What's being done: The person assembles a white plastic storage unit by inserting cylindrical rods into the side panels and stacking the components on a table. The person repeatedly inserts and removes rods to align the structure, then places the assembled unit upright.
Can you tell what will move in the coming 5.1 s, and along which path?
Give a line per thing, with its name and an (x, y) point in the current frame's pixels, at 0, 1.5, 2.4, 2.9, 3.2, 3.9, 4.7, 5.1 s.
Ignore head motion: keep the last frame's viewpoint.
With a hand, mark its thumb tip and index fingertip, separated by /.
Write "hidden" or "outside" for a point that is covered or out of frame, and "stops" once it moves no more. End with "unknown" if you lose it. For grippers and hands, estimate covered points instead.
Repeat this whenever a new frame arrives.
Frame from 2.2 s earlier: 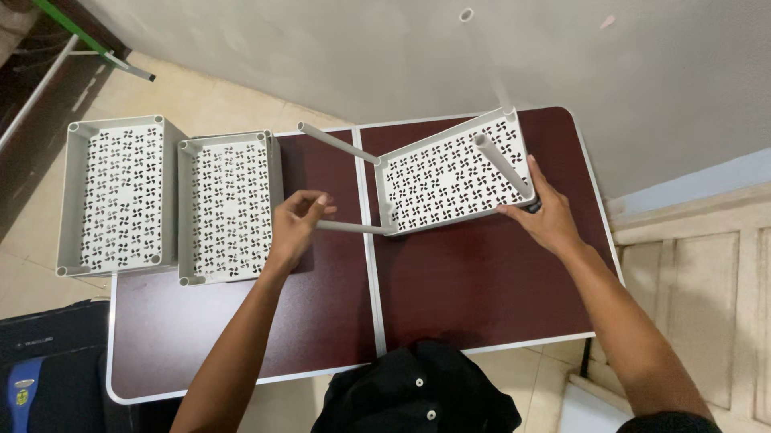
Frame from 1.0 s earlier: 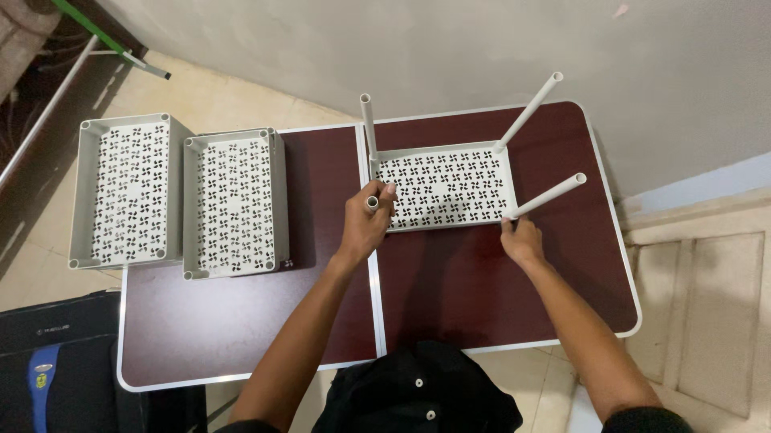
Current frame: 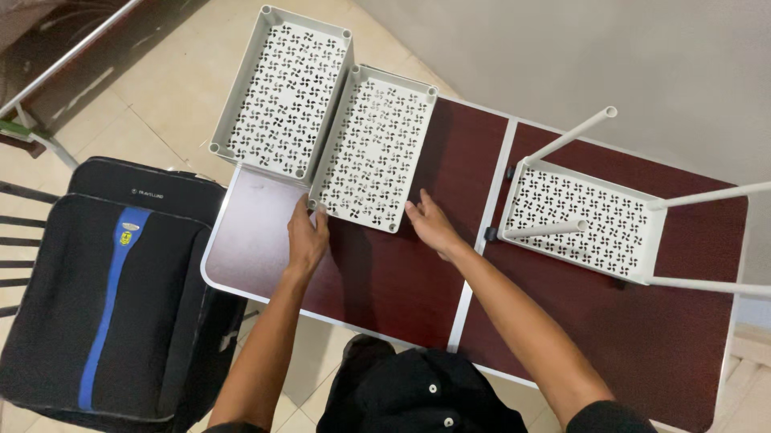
white wheeled base tray with four rods: (578, 221) (578, 221) (578, 221) (578, 221) (571, 236) (612, 245) (729, 216) (687, 222)
white perforated shelf tray: (375, 148) (477, 173) (522, 176) (538, 179) (530, 177) (534, 182) (545, 181) (549, 181)
left hand: (321, 205)/(305, 192) (434, 246)/(428, 236) (479, 202)/(478, 213) (520, 216)/(508, 208) (507, 218)/(493, 233) (513, 220)/(494, 239) (526, 219)/(510, 232) (524, 221)/(513, 230)
right hand: (408, 202)/(424, 189) (523, 209)/(535, 191) (564, 278)/(566, 271) (564, 278)/(566, 278) (571, 273)/(555, 273) (638, 271)/(620, 270) (705, 259)/(726, 263) (640, 274)/(669, 279)

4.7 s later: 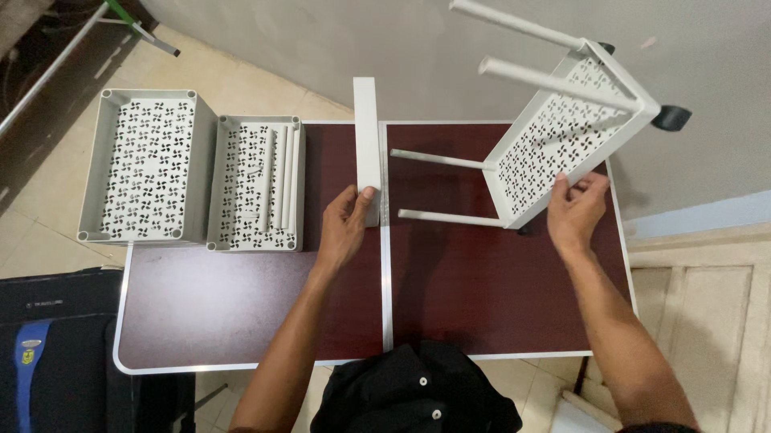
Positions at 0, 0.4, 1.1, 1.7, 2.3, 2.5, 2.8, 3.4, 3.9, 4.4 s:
white wheeled base tray with four rods: (560, 135) (532, 151) (527, 157) (529, 156) (529, 161) (526, 162) (527, 165) (516, 175) (515, 169) (518, 165)
left hand: (369, 189)/(372, 206) (367, 191)/(373, 203) (377, 196)/(381, 212) (373, 195)/(375, 211) (365, 197)/(371, 209) (369, 197)/(375, 211) (364, 193)/(372, 201) (377, 142)/(339, 93) (380, 130)/(356, 79) (378, 124)/(358, 75)
right hand: (558, 178)/(577, 175) (515, 209)/(538, 205) (507, 215)/(538, 206) (545, 216)/(619, 197) (431, 197)/(421, 176) (432, 203)/(423, 185) (431, 206)/(427, 185) (460, 110)/(462, 77) (461, 100)/(448, 85) (462, 99)/(449, 86)

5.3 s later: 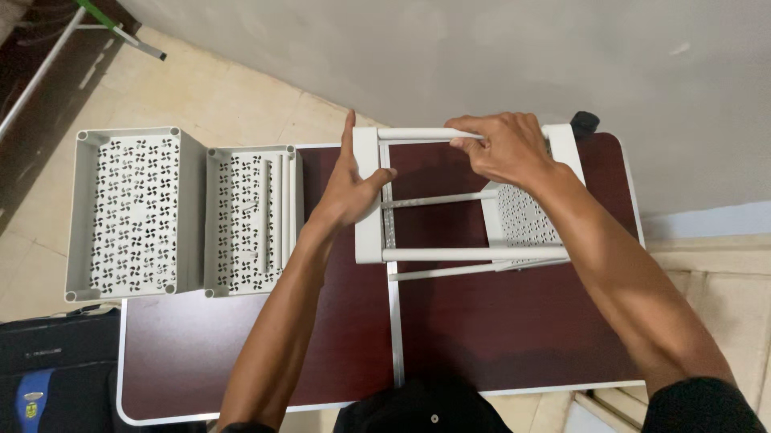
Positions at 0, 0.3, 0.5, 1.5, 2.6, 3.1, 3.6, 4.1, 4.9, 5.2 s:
white wheeled base tray with four rods: (528, 204) (527, 199) (531, 203) (530, 223) (555, 227) (523, 193) (506, 192) (503, 196) (527, 266) (523, 273)
white perforated shelf tray: (369, 195) (363, 189) (365, 196) (362, 210) (372, 206) (367, 213) (364, 202) (364, 201) (349, 260) (345, 275)
left hand: (391, 172)/(344, 109) (390, 163)/(340, 106) (391, 158)/(341, 115) (358, 235)/(376, 249) (390, 287)/(379, 272) (390, 247)/(381, 230) (382, 215)/(364, 212) (358, 251)/(360, 247) (331, 257)/(351, 250) (334, 246)/(347, 251)
right hand: (461, 145)/(452, 134) (450, 139)/(442, 113) (432, 159)/(434, 102) (418, 267)/(404, 251) (428, 259)/(428, 234) (464, 324)/(466, 281) (476, 288)/(467, 277) (468, 286)/(457, 265) (479, 274)/(469, 256) (475, 251)/(456, 232)

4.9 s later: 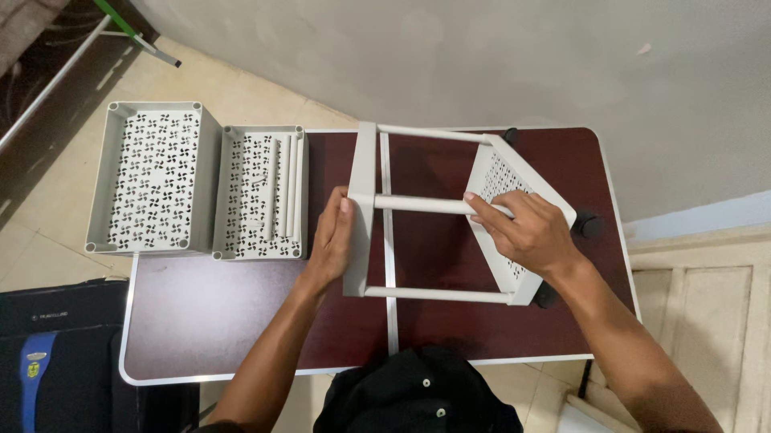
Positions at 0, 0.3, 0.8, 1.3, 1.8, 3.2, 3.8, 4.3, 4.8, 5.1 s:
white wheeled base tray with four rods: (516, 216) (513, 227) (512, 243) (512, 190) (511, 187) (514, 186) (510, 195) (448, 217) (438, 217) (440, 217)
white perforated shelf tray: (360, 209) (358, 220) (359, 233) (367, 195) (364, 190) (367, 181) (415, 149) (465, 155) (463, 164) (465, 165)
left hand: (346, 202)/(362, 204) (349, 190)/(358, 202) (361, 179)/(361, 189) (361, 125)/(370, 147) (339, 194)/(371, 206) (350, 183)/(373, 190) (347, 208)/(336, 201) (366, 175)/(357, 155) (360, 194)/(369, 218) (363, 192)/(370, 189)
right hand: (474, 220)/(465, 196) (471, 202)/(454, 182) (458, 192)/(448, 179) (433, 248)/(426, 201) (433, 247)/(420, 220) (422, 242)/(427, 214) (519, 213)/(525, 207) (579, 224)/(541, 208) (572, 214)/(544, 213) (576, 213)/(549, 217)

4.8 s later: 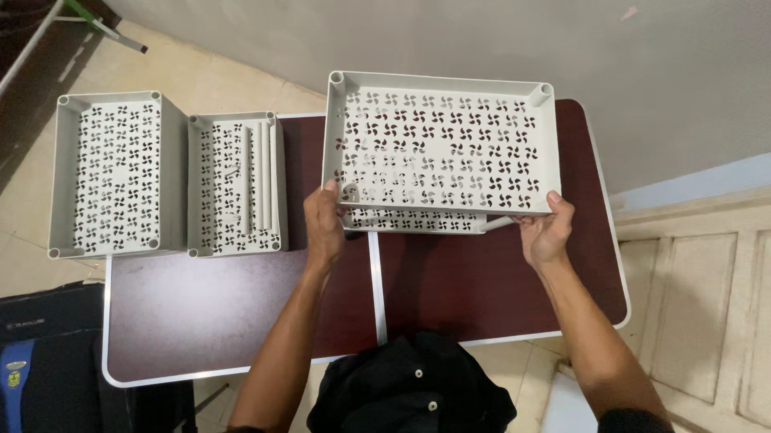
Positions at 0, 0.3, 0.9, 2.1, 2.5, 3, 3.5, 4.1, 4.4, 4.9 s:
white wheeled base tray with four rods: (417, 202) (418, 202) (420, 203) (420, 203) (415, 206) (461, 199) (550, 141) (555, 146) stops
white perforated shelf tray: (441, 144) (443, 145) (441, 148) (441, 148) (440, 149) (440, 120) (408, 149) (411, 160) (408, 159) (414, 153)
left hand: (328, 184)/(341, 208) (331, 182)/(339, 178) (317, 70)/(326, 64) (298, 144)/(327, 150) (310, 197)/(331, 197) (310, 202)/(344, 192) (376, 227)/(378, 218) (404, 216)/(411, 208) (402, 216)/(412, 212) (283, 240)/(291, 243)
right hand: (556, 194)/(527, 193) (559, 192)/(532, 198) (588, 86)/(535, 90) (598, 85)/(571, 95) (564, 180)/(555, 162) (535, 162)/(532, 168) (415, 206)/(462, 182) (411, 224)/(442, 193) (409, 225)/(435, 177) (328, 245)/(334, 187)

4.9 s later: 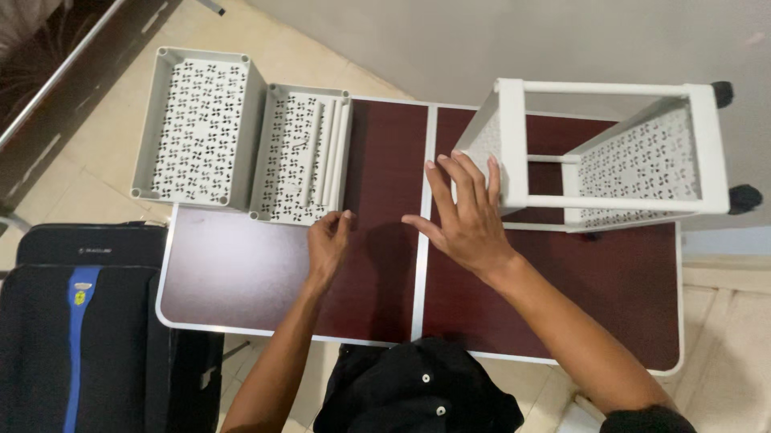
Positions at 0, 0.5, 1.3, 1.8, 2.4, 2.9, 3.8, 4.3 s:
white plastic rod: (311, 154) (320, 147) (327, 144) (390, 140) (423, 93) (423, 96) (428, 96) (430, 93)
left hand: (347, 212)/(352, 217) (307, 193)/(302, 189) (305, 193)/(306, 179) (341, 170)/(343, 151) (399, 102)/(370, 105) (402, 98)/(374, 98) (408, 96)/(376, 90) (422, 81)/(379, 103)
right hand: (406, 222)/(430, 165) (339, 186)/(338, 158) (337, 178)/(345, 146) (398, 112)/(402, 112) (556, 82)/(559, 60) (525, 103)/(520, 74) stops

